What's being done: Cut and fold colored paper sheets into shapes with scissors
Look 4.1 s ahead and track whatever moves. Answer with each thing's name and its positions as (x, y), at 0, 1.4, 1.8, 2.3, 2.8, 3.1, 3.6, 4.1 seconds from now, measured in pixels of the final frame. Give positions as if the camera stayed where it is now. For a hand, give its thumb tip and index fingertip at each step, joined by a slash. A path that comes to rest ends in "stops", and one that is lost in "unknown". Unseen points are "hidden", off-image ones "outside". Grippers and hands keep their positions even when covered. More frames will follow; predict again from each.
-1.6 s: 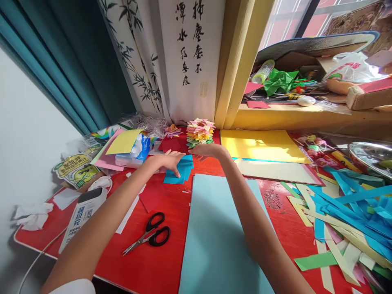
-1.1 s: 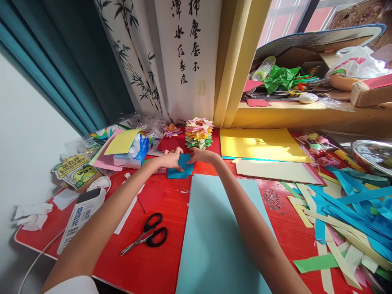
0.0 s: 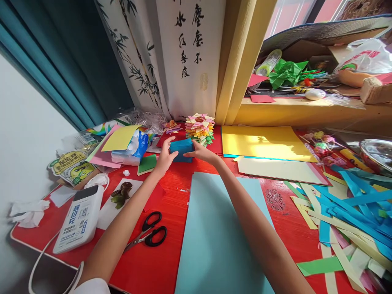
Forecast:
stack of small blue paper squares: (181, 149) (182, 151) (182, 153) (180, 161) (180, 164) stops
stack of green and pink paper squares: (147, 164) (147, 164) (147, 164) (147, 164) (152, 157) (156, 152) (162, 143) (172, 154)
left hand: (178, 152)/(175, 137) (183, 156)/(179, 147) (181, 155)/(180, 151) (175, 157)/(177, 154) (167, 162)/(160, 157) (160, 164)/(156, 157) (158, 139)/(159, 132) (171, 151)/(171, 140)
right hand: (184, 155)/(184, 145) (187, 154)/(183, 146) (187, 155)/(185, 150) (185, 158)/(185, 157) (185, 159)/(188, 155) (185, 159)/(187, 155) (171, 150)/(172, 148) (181, 152)/(179, 146)

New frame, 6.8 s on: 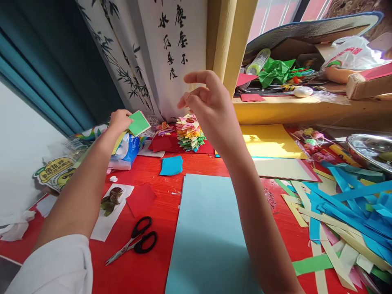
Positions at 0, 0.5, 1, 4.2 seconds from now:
stack of green and pink paper squares: (138, 123) (140, 135) stops
left hand: (135, 118)/(131, 117) (143, 124)/(141, 119) (146, 196)/(143, 193) (204, 196)/(210, 186)
right hand: (189, 97)/(184, 83) (194, 90)/(182, 74) (74, 187)/(97, 204) unknown

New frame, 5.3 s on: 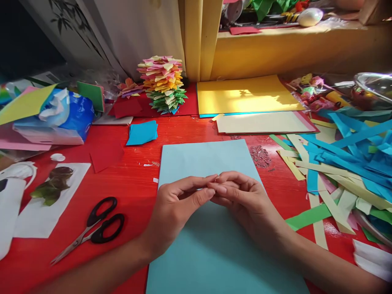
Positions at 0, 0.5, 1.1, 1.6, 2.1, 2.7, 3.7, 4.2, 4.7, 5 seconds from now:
left hand: (213, 190)/(220, 182) (215, 194)/(222, 188) (214, 193)/(222, 201) (218, 243)/(199, 273) (217, 234)/(190, 271) (230, 256)/(212, 262) (236, 249)/(254, 210) (236, 250)/(253, 209) (229, 238)/(248, 205) (226, 291)/(219, 255)
right hand: (216, 187)/(218, 182) (219, 180)/(218, 184) (218, 190)/(226, 203) (219, 180)/(221, 187) (219, 182)/(221, 187) (218, 184)/(219, 186) (241, 161)/(193, 175) (241, 161)/(191, 176) (232, 163)/(196, 171) (202, 203)/(187, 176)

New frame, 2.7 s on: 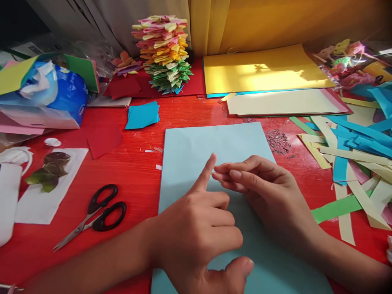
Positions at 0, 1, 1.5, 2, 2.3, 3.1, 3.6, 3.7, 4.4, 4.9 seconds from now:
large light blue paper sheet: (228, 192) (228, 192) (228, 192) (228, 192) (228, 192) (228, 192) (233, 231) (233, 232) (232, 216) (241, 206)
left hand: (249, 255)/(225, 259) (251, 244)/(274, 202) (250, 244)/(273, 201) (242, 231)/(266, 196) (242, 290)/(232, 250) outside outside (137, 291)/outside (238, 182)/(230, 182) (247, 170)/(243, 170)
right hand: (233, 171)/(235, 173) (265, 143)/(202, 161) (265, 142)/(200, 162) (250, 147)/(205, 157) (215, 194)/(194, 161) outside outside outside outside outside

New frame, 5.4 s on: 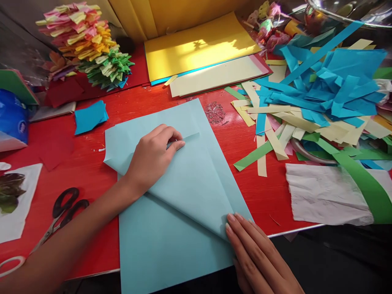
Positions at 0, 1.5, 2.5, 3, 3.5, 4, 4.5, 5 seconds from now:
large light blue paper sheet: (184, 173) (186, 174) (181, 167) (185, 181) (172, 185) (145, 213) (49, 267) hidden
left hand: (181, 142)/(182, 143) (182, 142)/(185, 139) (219, 216)/(229, 182) (177, 163)/(184, 137) (134, 137)/(135, 112) (154, 214)/(170, 201) (62, 265)/(69, 259) (132, 245)/(151, 236)
right hand: (241, 255)/(222, 230) (238, 256)/(221, 233) (230, 263)/(223, 233) (235, 266)/(225, 237) (266, 278)/(234, 254) outside (242, 280)/(220, 265) (267, 282)/(252, 266)

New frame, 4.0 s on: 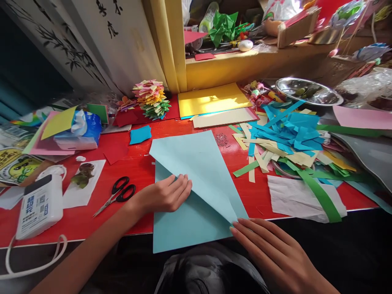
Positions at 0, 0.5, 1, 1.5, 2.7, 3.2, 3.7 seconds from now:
large light blue paper sheet: (196, 170) (153, 190) (199, 200) (187, 192) (187, 192) (187, 192) (182, 202)
black-handled scissors: (116, 195) (116, 195) (116, 195) (122, 191) hidden (207, 227) (253, 159)
left hand: (184, 192)/(193, 186) (126, 216)/(141, 204) (171, 207)/(182, 203) (131, 191)/(124, 174) (245, 261)/(242, 254) (236, 268)/(243, 273) (184, 179)/(184, 164)
right hand: (256, 251)/(235, 236) (236, 242)/(222, 227) (249, 233)/(239, 215) (242, 239)/(227, 227) (250, 255)/(224, 242) (239, 274)/(210, 243) (248, 166)/(235, 157)

